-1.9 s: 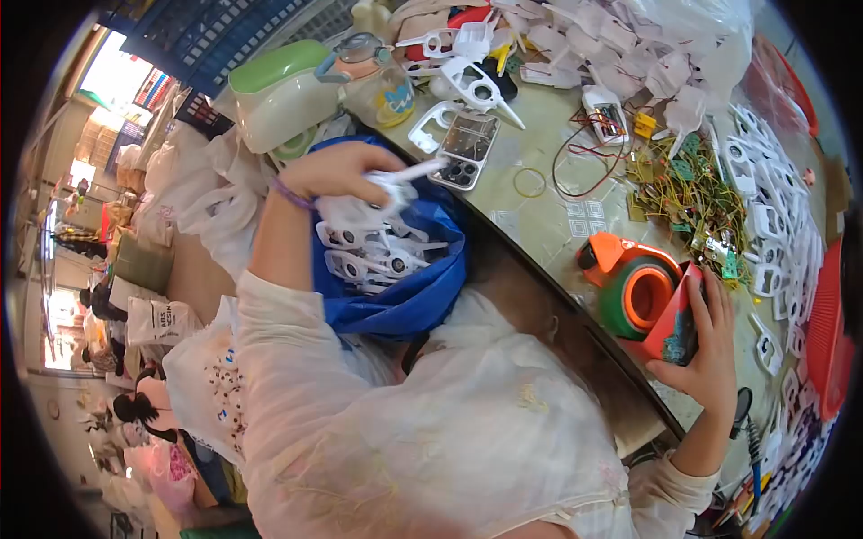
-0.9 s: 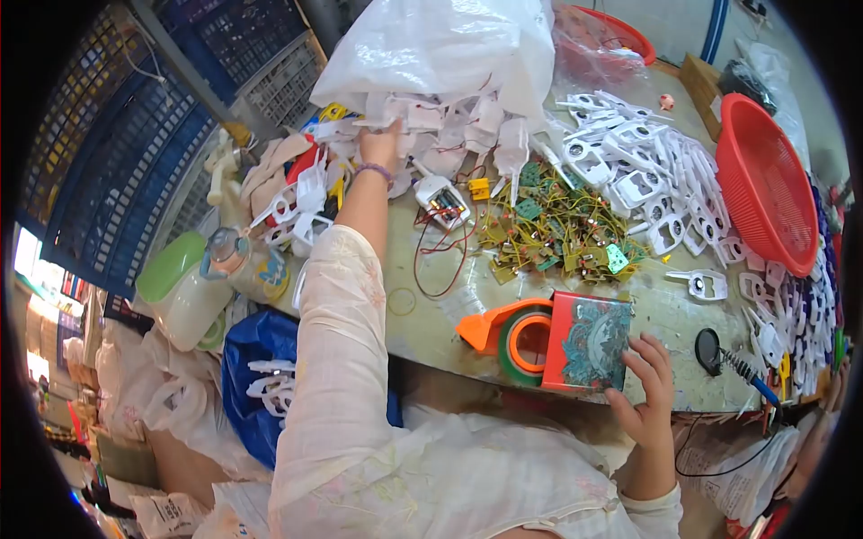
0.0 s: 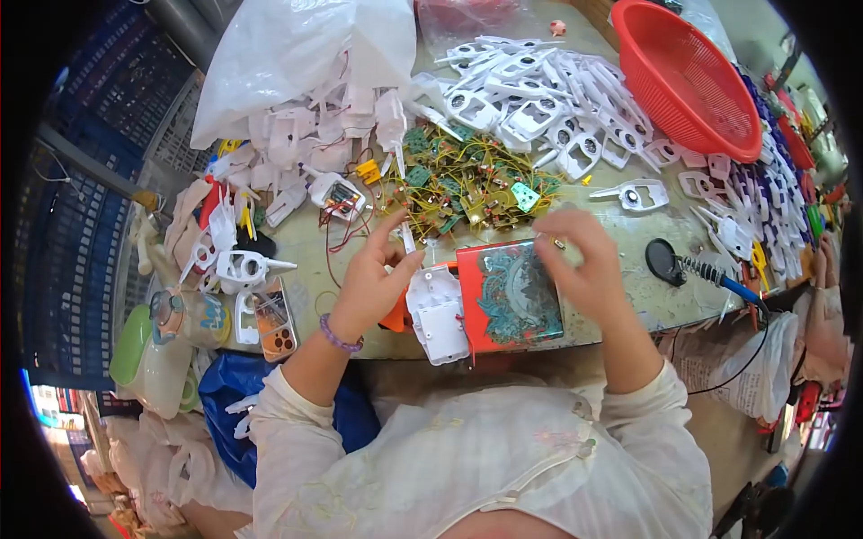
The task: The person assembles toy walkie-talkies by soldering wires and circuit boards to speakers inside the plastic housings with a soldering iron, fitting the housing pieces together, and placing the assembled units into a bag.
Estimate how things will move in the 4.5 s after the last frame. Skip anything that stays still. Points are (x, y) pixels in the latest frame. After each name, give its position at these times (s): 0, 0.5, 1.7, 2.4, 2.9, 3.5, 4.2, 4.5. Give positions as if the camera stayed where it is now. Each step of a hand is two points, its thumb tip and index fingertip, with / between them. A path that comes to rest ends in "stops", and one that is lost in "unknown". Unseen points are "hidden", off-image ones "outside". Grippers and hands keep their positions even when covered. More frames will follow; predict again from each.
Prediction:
white back housing with red wires: (437, 310) (442, 285) stops
white front housing with speaker: (526, 124) (524, 125) (562, 261) stops
green circuit board with yellow wires: (418, 177) (418, 177) (392, 163) (453, 242) (530, 231) (496, 300) stops
left hand: (415, 258)/(400, 214) (405, 275)/(372, 226) (406, 178)/(389, 142) (463, 266)/(448, 208) (440, 297)/(431, 268) (458, 357)/(466, 348) (462, 328)/(461, 315) (459, 319)/(455, 310)
right hand: (541, 242)/(542, 227) (551, 135)/(535, 110) (598, 304)/(593, 276) (496, 294)/(509, 270) (545, 245)/(549, 213) (518, 296)/(523, 277) (489, 327)/(493, 316) (486, 359)/(485, 348)

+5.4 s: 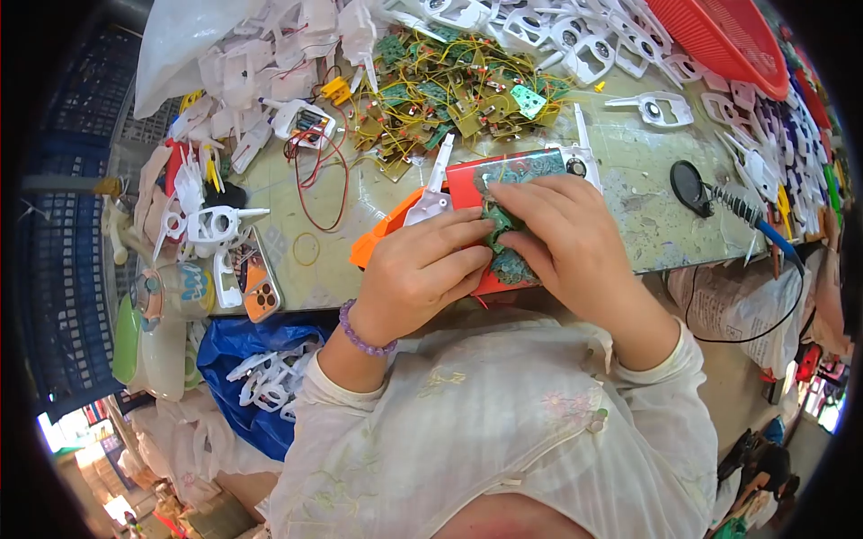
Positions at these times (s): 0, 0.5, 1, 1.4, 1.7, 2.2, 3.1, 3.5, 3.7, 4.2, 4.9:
blue and black soldering iron: (762, 226) (762, 226) (762, 226) (762, 226) (768, 225) (656, 320) (614, 329) (594, 333) (592, 334) (648, 300) (496, 172)
right hand: (516, 231)/(506, 189) (548, 267)/(547, 250) (529, 258)/(534, 247) (778, 256)/(773, 256) (788, 229)/(780, 232) (703, 369)/(692, 339) unknown

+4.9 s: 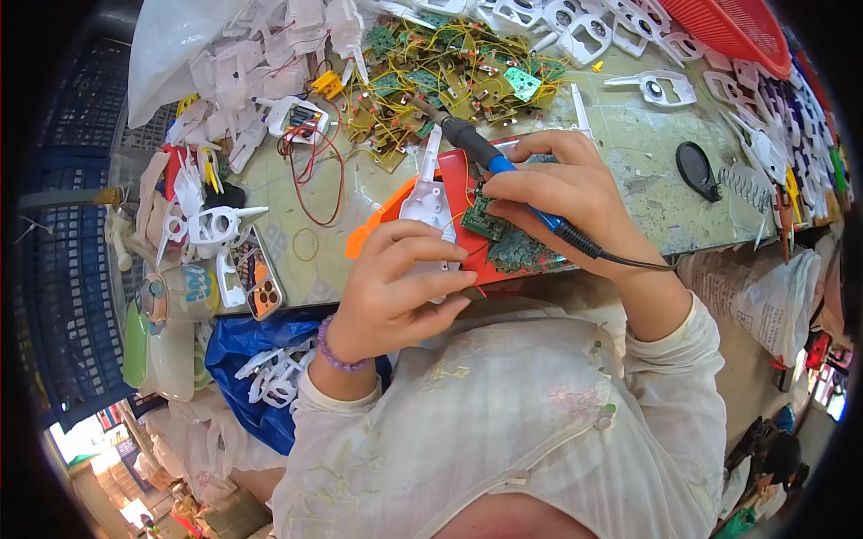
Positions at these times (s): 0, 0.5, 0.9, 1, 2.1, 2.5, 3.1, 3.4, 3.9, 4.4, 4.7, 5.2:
white back housing with red wires: (427, 213) (427, 213) (427, 213) (427, 213) (427, 213) (427, 213) (427, 213) (427, 213) (427, 213) (427, 213) (430, 258) (417, 258)
green circuit board with yellow wires: (485, 217) (482, 216) (490, 216) (490, 215) (490, 207) (490, 207) (490, 207) (490, 207) (493, 209) (491, 209) (411, 221) (364, 249)
blue and black soldering iron: (488, 158) (486, 157) (490, 159) (491, 158) (605, 305) (601, 302) (614, 322) (801, 299) (781, 218) (772, 214) stops
left hand: (462, 289)/(470, 273) (456, 256)/(450, 240) (469, 249)/(476, 234) (472, 254)/(478, 238) (465, 256)/(469, 240) (464, 256)/(471, 240) (467, 254)/(474, 237) (468, 251)/(479, 237) (474, 248)/(484, 241) (501, 224)/(478, 175) (412, 243)/(397, 176) (354, 272)/(345, 213)
right hand: (508, 212)/(495, 188) (505, 209)/(493, 185) (515, 211)/(495, 188) (510, 212)/(494, 187) (622, 342)/(629, 317) (618, 338)/(623, 315) (616, 369)/(632, 344) (805, 341)/(805, 330) (790, 209)/(784, 208) (689, 248)/(712, 231) (557, 228)/(563, 204) (436, 233)/(417, 208)

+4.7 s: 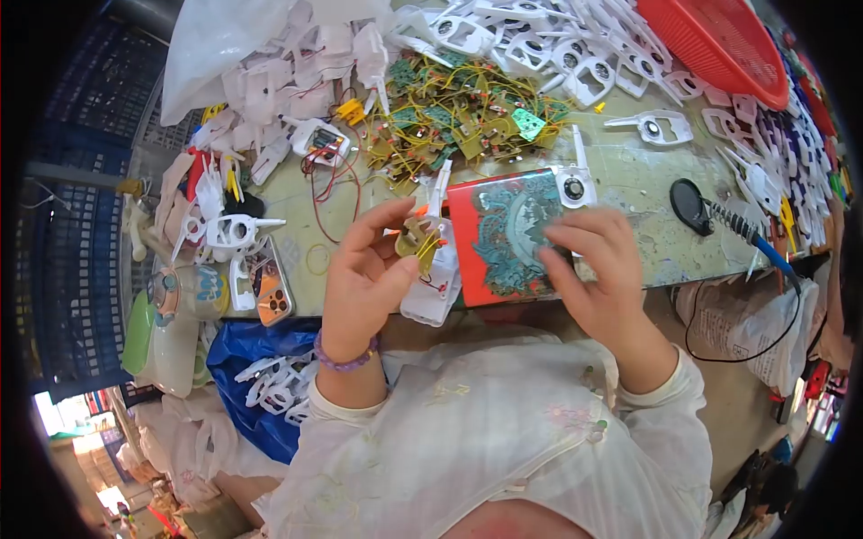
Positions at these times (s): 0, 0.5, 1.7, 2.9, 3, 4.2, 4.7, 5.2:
white back housing with red wires: (434, 276) (427, 276) (433, 222) stops
green circuit board with yellow wires: (419, 243) (377, 265) (420, 255) hidden hidden hidden hidden hidden
blue and black soldering iron: (759, 243) (759, 243) (759, 243) (759, 243) (759, 243) (652, 284) (626, 258) (632, 247)
left hand: (419, 262)/(410, 203) (366, 284)/(362, 231) (429, 275)/(430, 260) (481, 263)/(479, 253) (487, 259)/(483, 250) (502, 254)/(501, 248) unknown
right hand: (548, 255)/(552, 234) (440, 255)/(426, 232) (550, 208)/(557, 173) (718, 243)/(725, 235) (736, 258)/(745, 253) (699, 340)/(695, 295) (676, 295)/(667, 271) (684, 277)/(670, 256)

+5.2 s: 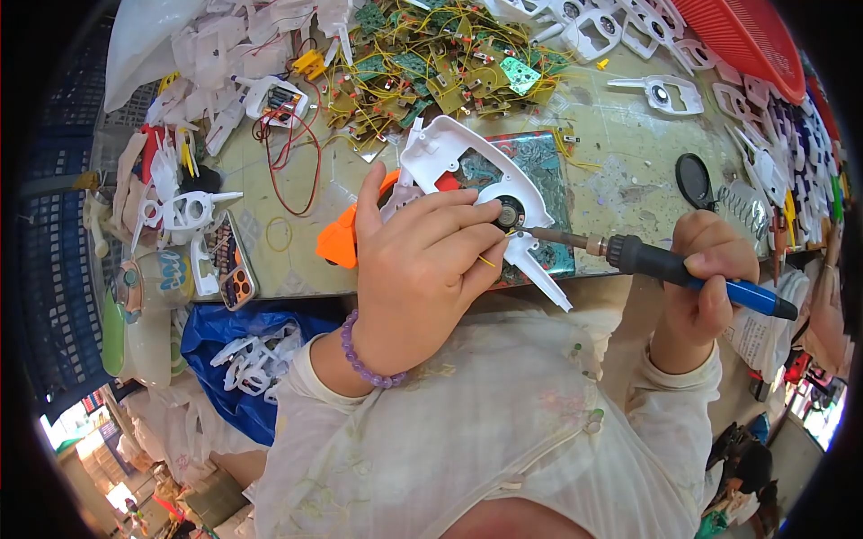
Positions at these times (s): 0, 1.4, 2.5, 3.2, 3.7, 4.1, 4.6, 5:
white back housing with red wires: (399, 199) (399, 199) (399, 199) (399, 199) (399, 199) (399, 199) (399, 199) (399, 250)
white front housing with speaker: (481, 187) (481, 187) (481, 187) (481, 187) (481, 187) (481, 187) (481, 187) (461, 211)
blue and black soldering iron: (665, 265) (619, 272) (660, 287) (660, 293) (792, 288) (800, 274) (765, 241) (765, 241)
left hand: (494, 243)/(491, 236) (480, 253)/(480, 245) (486, 242)/(489, 237) (495, 245)/(492, 237) (496, 246)/(494, 242) (498, 248)/(496, 248) (396, 241)/(396, 211) (400, 296)/(373, 264)
right hand: (711, 299)/(695, 265) (617, 353)/(646, 300) (699, 341)/(682, 294) (683, 344)/(673, 304) (803, 334)/(796, 310) (813, 272)/(805, 267) (591, 283)/(607, 263) (525, 328)/(493, 335)

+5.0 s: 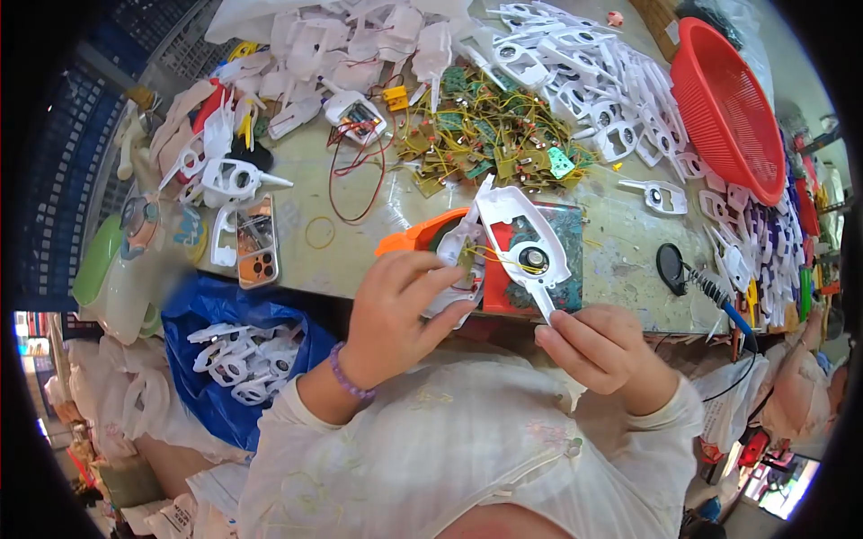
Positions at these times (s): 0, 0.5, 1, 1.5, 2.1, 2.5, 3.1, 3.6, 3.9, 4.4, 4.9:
white back housing with red wires: (460, 265) (453, 295) (452, 273) (443, 277) (433, 287) (418, 293) (285, 362) (223, 395) (255, 389) (252, 413) (252, 413)
white front housing with speaker: (523, 244) (457, 282) (454, 268) (433, 274) (432, 276) (425, 281) (305, 342) (223, 389) (257, 381) (252, 408) (252, 408)
left hand: (457, 300)/(447, 266) (440, 292)/(437, 276) (472, 323)/(461, 264) (464, 329)/(453, 276) (422, 309)/(387, 269) (375, 306)/(401, 288) (345, 352)/(310, 281) (256, 405)/(246, 351) (278, 386)/(268, 351) (249, 353)/(242, 331) (190, 295)/(178, 287)
right hand: (553, 334)/(541, 328) (411, 178)/(420, 175) (469, 180)/(475, 171) (437, 192)/(428, 190) (449, 180)/(443, 183) (447, 181)/(440, 183) (382, 274)/(371, 251) (307, 334)/(324, 316) (302, 304)/(306, 298) (333, 311)/(336, 310) (326, 348)/(302, 331)

